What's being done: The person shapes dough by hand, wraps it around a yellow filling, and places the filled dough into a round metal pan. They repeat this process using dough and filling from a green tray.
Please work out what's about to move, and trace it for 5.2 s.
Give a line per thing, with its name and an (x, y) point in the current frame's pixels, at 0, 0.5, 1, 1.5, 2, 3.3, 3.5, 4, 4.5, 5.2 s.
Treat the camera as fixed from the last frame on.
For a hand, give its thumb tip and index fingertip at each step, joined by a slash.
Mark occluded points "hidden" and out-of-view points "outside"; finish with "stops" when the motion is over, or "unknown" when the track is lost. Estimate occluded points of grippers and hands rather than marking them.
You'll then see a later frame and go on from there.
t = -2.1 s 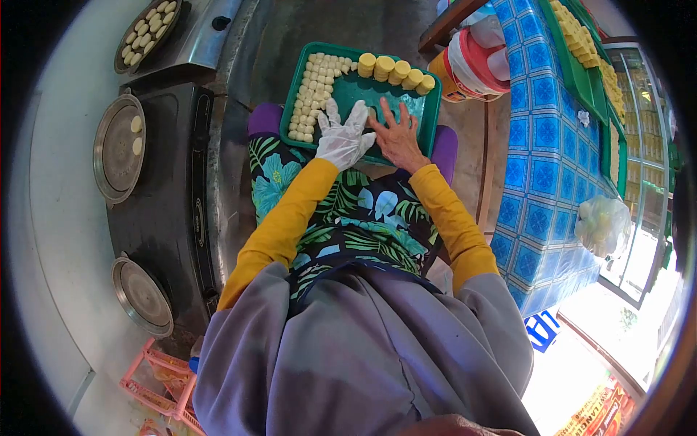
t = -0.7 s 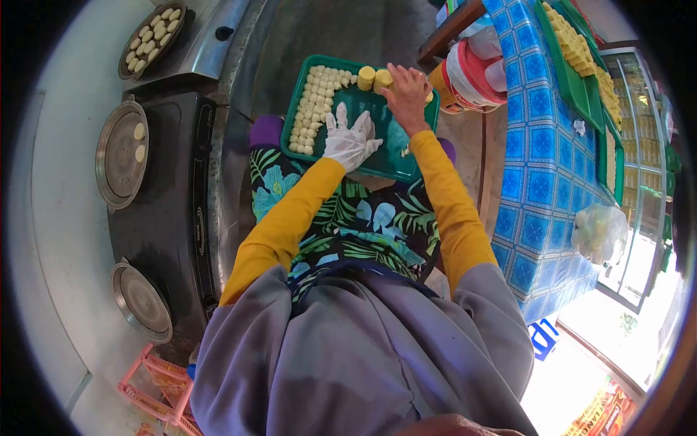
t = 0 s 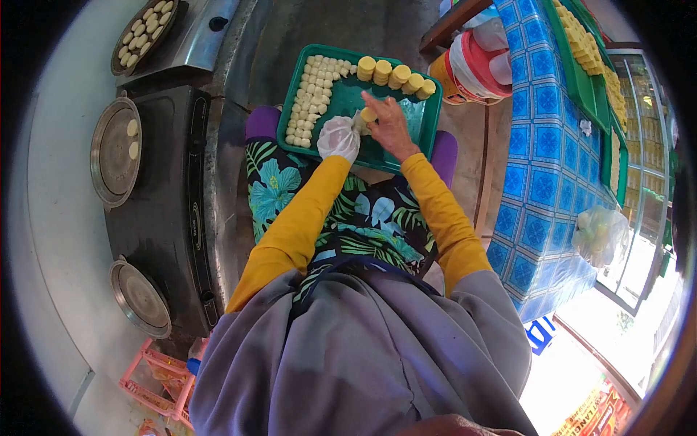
pale dough wrapper: (360, 124) (360, 118) (361, 120) (361, 119) (368, 119) (379, 120) (374, 123) (375, 122) (371, 115) (370, 103)
yellow filling disc: (368, 113) (366, 119) (365, 118) (365, 120) (370, 117) (381, 115) hidden hidden hidden (372, 98)
left hand: (359, 124)/(351, 123) (362, 121)/(350, 122) (355, 118)/(348, 121) (349, 118)/(347, 124) (367, 116)/(367, 113) (380, 102)/(388, 96) (380, 108)/(381, 91) (374, 102)/(381, 96) (369, 90)/(379, 85) (358, 84)/(371, 80)
right hand: (370, 118)/(363, 89) (369, 121)/(372, 109) (365, 119)/(370, 111) (365, 118)/(367, 111) (373, 112)/(372, 108) (396, 93)/(391, 94) (388, 94)/(385, 100) (390, 110)/(387, 101) (387, 105)/(387, 94) (388, 107)/(384, 90)

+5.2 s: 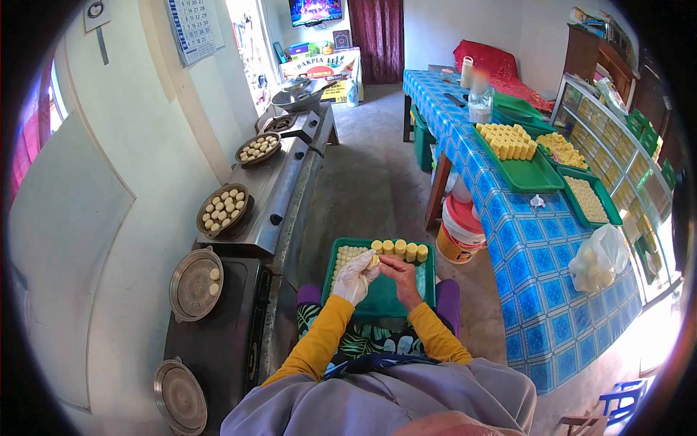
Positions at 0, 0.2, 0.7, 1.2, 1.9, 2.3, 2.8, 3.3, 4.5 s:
pale dough wrapper: (374, 263) (376, 265) (379, 257) (376, 261) (385, 268) (376, 285) (378, 280) (383, 285) (383, 289)
left hand: (364, 253)/(372, 249) (369, 255)/(373, 251) (371, 253)/(376, 246) (377, 258)/(374, 250) (378, 261)/(382, 253) (370, 275)/(377, 273) (376, 277)/(377, 267) (382, 279)/(382, 275) (376, 276)/(379, 271)
right hand: (383, 262)/(380, 253) (384, 262)/(382, 255) (396, 252)/(392, 248) (384, 258)/(384, 255) (399, 255)/(391, 253) (417, 296)/(414, 296) (391, 275)/(390, 271) (385, 283)/(393, 276) (385, 275)/(380, 274)

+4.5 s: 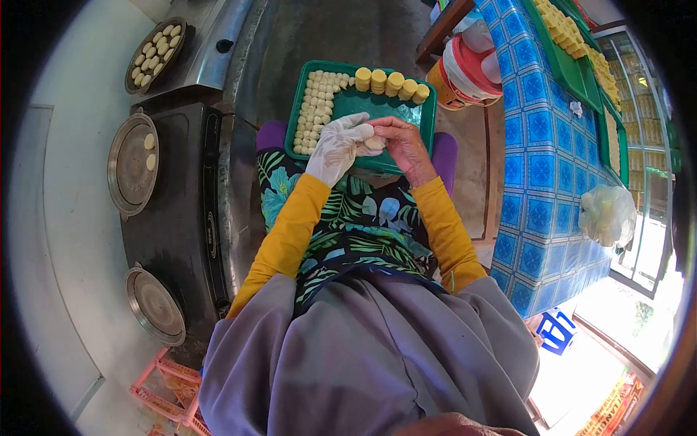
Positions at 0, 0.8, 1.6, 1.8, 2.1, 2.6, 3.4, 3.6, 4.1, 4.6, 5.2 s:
pale dough wrapper: (375, 142) (368, 139) (355, 117) (354, 117) (353, 118) (363, 116) (349, 132) (366, 123) (363, 127) (169, 158) (147, 182)
left hand: (367, 123)/(370, 114) (358, 126)/(363, 118) (347, 103)/(355, 98) (347, 103)/(354, 98) (349, 105)/(356, 98) (347, 109)/(357, 100) (331, 103)/(348, 96) (337, 106)/(353, 91) (356, 122)/(360, 118) (163, 158)/(166, 150) (137, 171)/(140, 175)
right hand: (380, 124)/(372, 120) (370, 131)/(364, 115) (385, 97)/(357, 96) (382, 99)/(353, 95) (383, 96)/(349, 97) (380, 103)/(362, 94) (377, 125)/(348, 108) (408, 97)/(381, 73) (401, 85)/(382, 65) (349, 95)/(324, 92) (353, 109)/(338, 113)

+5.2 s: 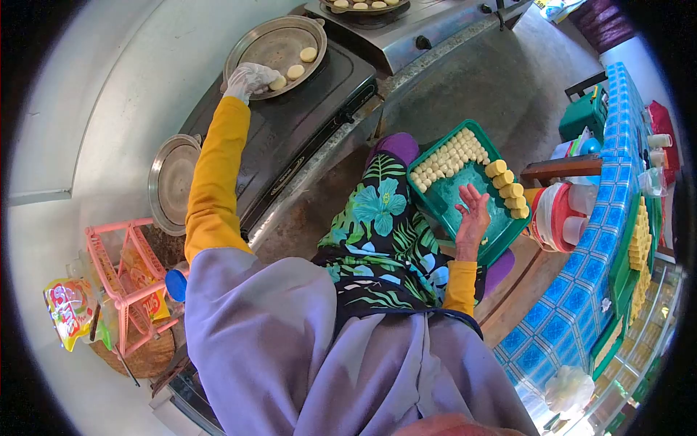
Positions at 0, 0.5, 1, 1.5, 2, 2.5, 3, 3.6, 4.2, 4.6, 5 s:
pale dough wrapper: hidden hidden (489, 162) (488, 164) (480, 169) (469, 216) stops
left hand: (277, 65)/(272, 70) (271, 53)/(267, 71) (404, 128)/(414, 144) (441, 156)/(440, 172) (437, 163)/(434, 171) (465, 230)/(473, 209) (457, 221)/(457, 216) (462, 225)/(469, 209) (467, 224)/(476, 201) (465, 228)/(476, 205) (467, 233)/(475, 209)
right hand: (488, 193)/(470, 182) (482, 196)/(477, 192) (454, 174)/(455, 165) (480, 167)/(491, 161) (473, 172)/(480, 173) (473, 221)/(476, 213) (475, 182)/(471, 164) (480, 215)/(480, 193) (478, 228)/(474, 203) (478, 229)/(474, 207) (486, 229)/(487, 212)

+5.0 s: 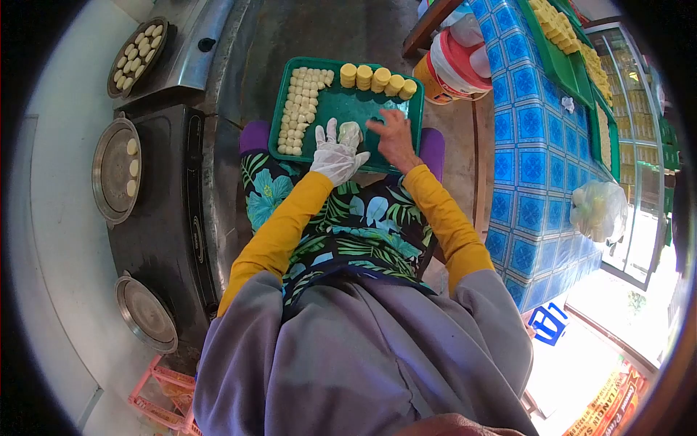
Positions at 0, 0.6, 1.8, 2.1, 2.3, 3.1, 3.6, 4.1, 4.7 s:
yellow filling disc: hidden (394, 75) (352, 131) (352, 131) (351, 130) (349, 130) (353, 128) (354, 124) (352, 132)
left hand: (365, 152)/(356, 126) (342, 144)/(335, 141) (340, 123)/(342, 125) (339, 132)/(338, 134) (341, 135)/(341, 140) (342, 131)/(342, 135) (340, 126)/(342, 129) (350, 120)/(351, 116) (345, 129)/(351, 122)
right hand: (384, 132)/(369, 118) (377, 79)/(380, 55) (350, 131)/(351, 122) (352, 126)/(351, 119) (353, 126)/(351, 123) (351, 125)/(351, 123) (355, 119)/(354, 121) (369, 112)/(363, 117) (367, 122)/(359, 124)

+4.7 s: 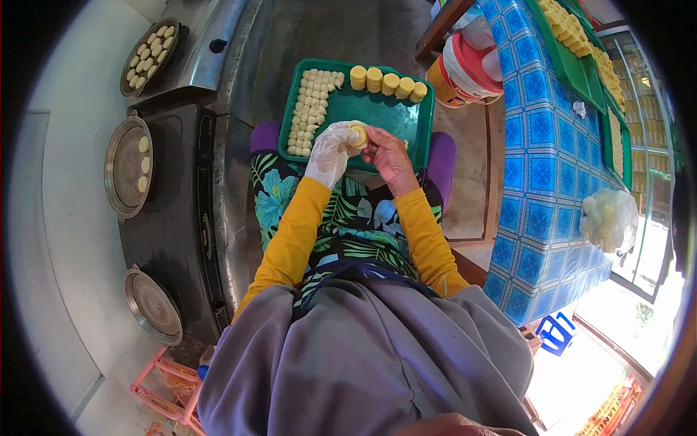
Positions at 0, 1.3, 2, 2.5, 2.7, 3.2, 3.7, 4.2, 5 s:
pale dough wrapper: (357, 136) (364, 140) (362, 155) (364, 147) (366, 144) (369, 144) (371, 144) (364, 139) (366, 149)
yellow filling disc: (359, 134) (367, 134) (362, 157) (366, 147) (367, 145) (372, 141) (375, 143) hidden hidden
left hand: (352, 131)/(359, 124) (364, 134)/(344, 106) (362, 139)/(357, 121) (361, 132)/(361, 121) (365, 130)/(366, 123) (363, 135)/(367, 129) (366, 137)/(368, 132) (364, 137)/(364, 131) (351, 137)/(359, 133)
right hand: (374, 124)/(367, 127) (375, 135)/(366, 122) (380, 134)/(364, 132) (368, 155)/(374, 126) (375, 149)/(374, 122) (392, 133)/(376, 127) (379, 135)/(375, 130) (373, 139)/(374, 134) (377, 147)/(368, 132)

